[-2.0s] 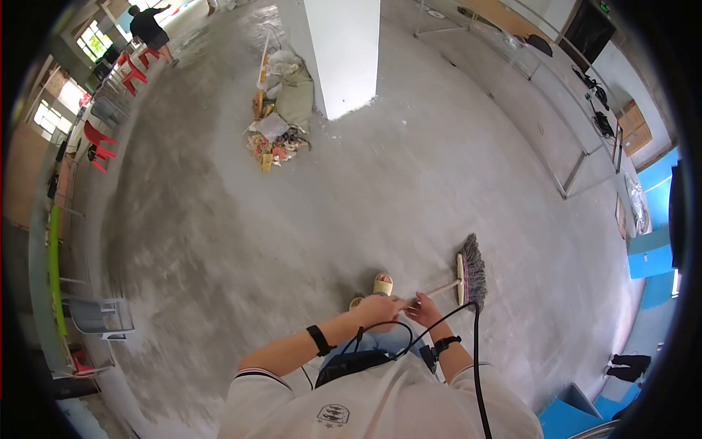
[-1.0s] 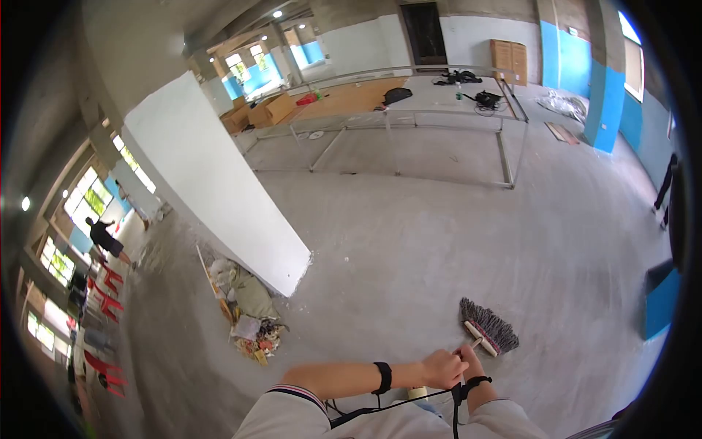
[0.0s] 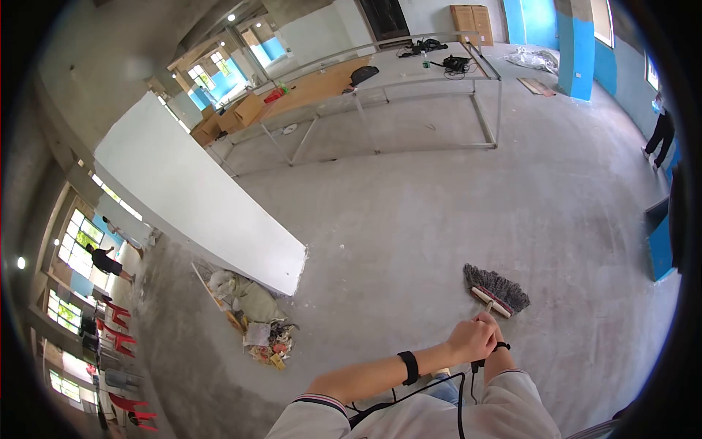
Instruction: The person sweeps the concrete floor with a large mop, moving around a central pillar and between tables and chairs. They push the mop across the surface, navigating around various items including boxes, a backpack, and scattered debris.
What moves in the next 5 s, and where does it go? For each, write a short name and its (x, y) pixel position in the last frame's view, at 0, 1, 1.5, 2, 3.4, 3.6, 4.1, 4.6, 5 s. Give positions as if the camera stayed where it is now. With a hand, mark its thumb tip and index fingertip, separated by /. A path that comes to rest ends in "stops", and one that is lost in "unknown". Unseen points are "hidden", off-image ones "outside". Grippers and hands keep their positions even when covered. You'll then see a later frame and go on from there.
wooden-handled gray string mop: (489, 305) (503, 287) (471, 325) (365, 432) (431, 326) (458, 291) (441, 321) (382, 390) (384, 386)
left hand: (493, 335)/(486, 335) (524, 312)/(524, 315) (483, 359)/(482, 365) outside (378, 406)/(374, 405) (416, 356)/(412, 360) (377, 399)/(371, 396) outside outside
right hand: (478, 320)/(477, 323) (495, 307)/(494, 307) (470, 341)/(470, 343) (380, 433)/(378, 435) (416, 384)/(417, 381) (489, 369)/(488, 367) (469, 399)/(466, 400) (340, 437)/outside outside/(370, 435)

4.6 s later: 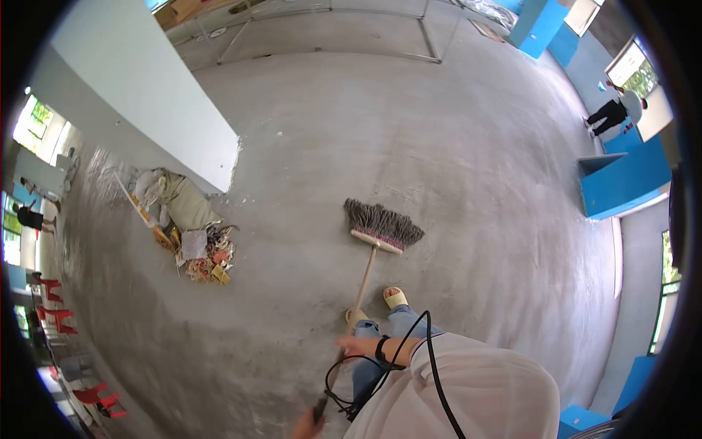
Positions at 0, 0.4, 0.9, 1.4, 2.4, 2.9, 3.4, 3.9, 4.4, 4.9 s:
wooden-handled gray string mop: (369, 269) (365, 268) (412, 168) (459, 98) (429, 192) (373, 235) (352, 255) (277, 374) (277, 388) (297, 346)
left hand: (325, 418)/(318, 409) (331, 410)/(325, 405) (368, 257)/(361, 260) (455, 150)/(450, 155) (414, 291)/(405, 295) (339, 323)/(335, 325) (333, 350)/(325, 349) outside outside (265, 422)/(260, 421)
right hand: (332, 342)/(336, 352) (343, 346)/(353, 337) (374, 225)/(381, 223) (469, 146)/(464, 148) (405, 251)/(404, 234) (363, 266)/(366, 264) (357, 283)/(370, 273) (266, 393)/(276, 390) (263, 434)/(276, 420) (304, 375)/(310, 364)

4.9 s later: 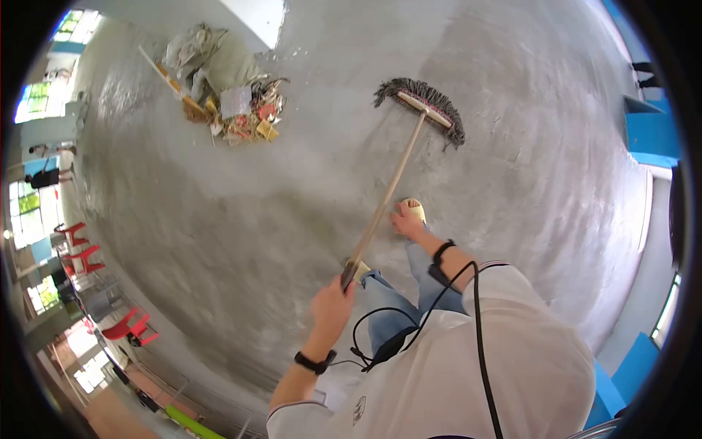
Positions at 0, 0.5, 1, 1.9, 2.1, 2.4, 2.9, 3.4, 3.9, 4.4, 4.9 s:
wooden-handled gray string mop: (410, 146) (490, 69) (444, 105) (373, 176) (364, 186) (350, 109) (405, 5) outside (431, 1) (382, 71) (369, 53)
left hand: (353, 283)/(342, 283) (461, 155)/(451, 155) (390, 253)/(388, 221) unknown
right hand: (392, 218)/(397, 205) (526, 243)/(525, 242) (419, 184)/(415, 191) unknown

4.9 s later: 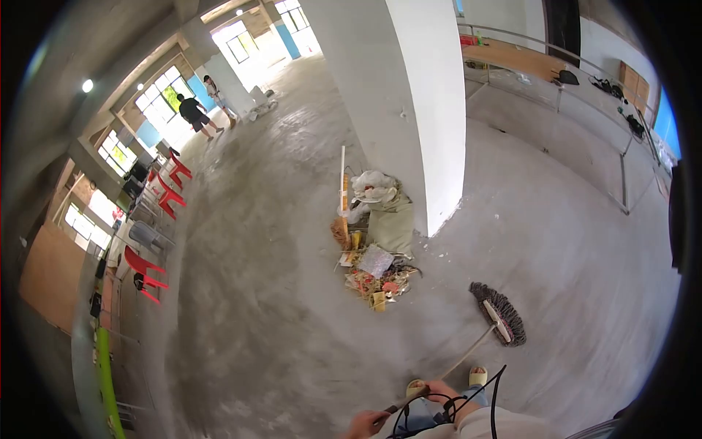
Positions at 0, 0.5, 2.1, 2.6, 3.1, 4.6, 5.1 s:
wooden-handled gray string mop: (482, 339) (556, 278) (556, 313) hidden hidden hidden (573, 289)
left hand: (385, 418)/(386, 414) (497, 349)/(499, 348) (481, 361)/(480, 357) unknown
right hand: (422, 382)/(421, 382) (515, 322)/(518, 322) (485, 335)/(481, 337) unknown

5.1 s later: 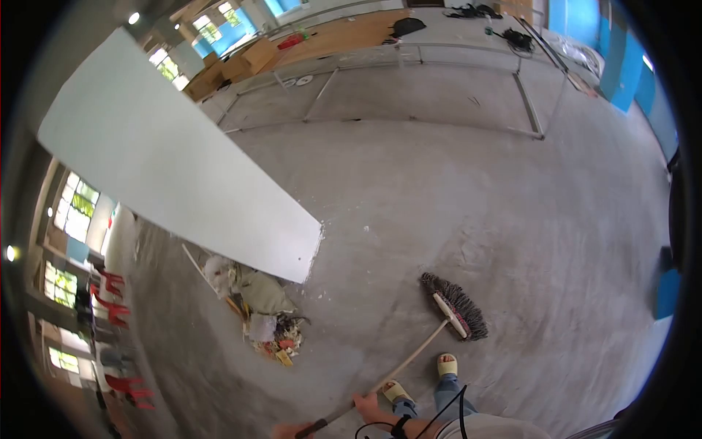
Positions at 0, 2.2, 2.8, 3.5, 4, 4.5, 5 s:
wooden-handled gray string mop: (431, 338) (476, 308) (595, 221) (598, 264) (542, 346) (571, 301) (633, 251)
left hand: (314, 437)/(314, 424) (368, 423)/(368, 415) (559, 286)/(555, 287) (545, 349)/(542, 353) outside (524, 410)/(519, 405) (605, 309)/(601, 312)
right hand: (355, 396)/(362, 397) (453, 347)/(450, 350) (578, 295)/(575, 293) (572, 360)/(569, 360) (511, 372)/(509, 373) (534, 345)/(532, 348) (615, 336)/(613, 336)

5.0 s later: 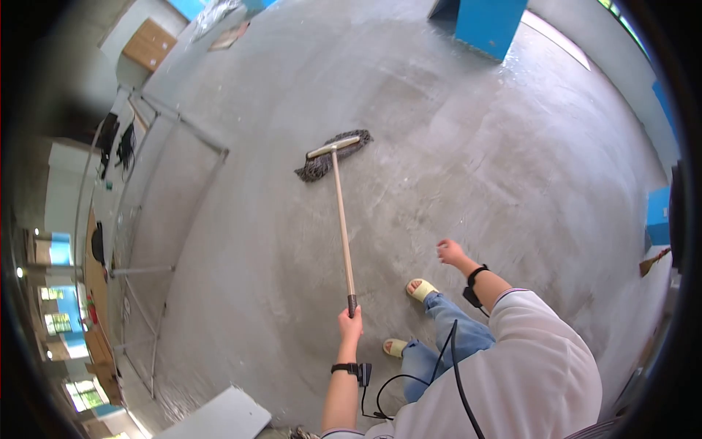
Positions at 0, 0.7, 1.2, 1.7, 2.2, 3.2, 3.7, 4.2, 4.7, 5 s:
wooden-handled gray string mop: (339, 184) (384, 264) (404, 282) (360, 228) (333, 271) (287, 390) (225, 342) (241, 369) (287, 419) (283, 417)
left hand: (359, 307)/(358, 314) (418, 373)/(417, 379) (474, 409)/(475, 410) (436, 357)/(433, 357) (385, 381)/(385, 378) outside (271, 413)/(275, 413) outside outside outside
right hand: (439, 249)/(438, 247) (432, 299)/(432, 300) (433, 340)/(440, 337) (400, 288)/(404, 283) (366, 310)/(371, 311) (345, 419)/(341, 408) (281, 359)/(279, 356) (291, 398)/(293, 394) outside outside

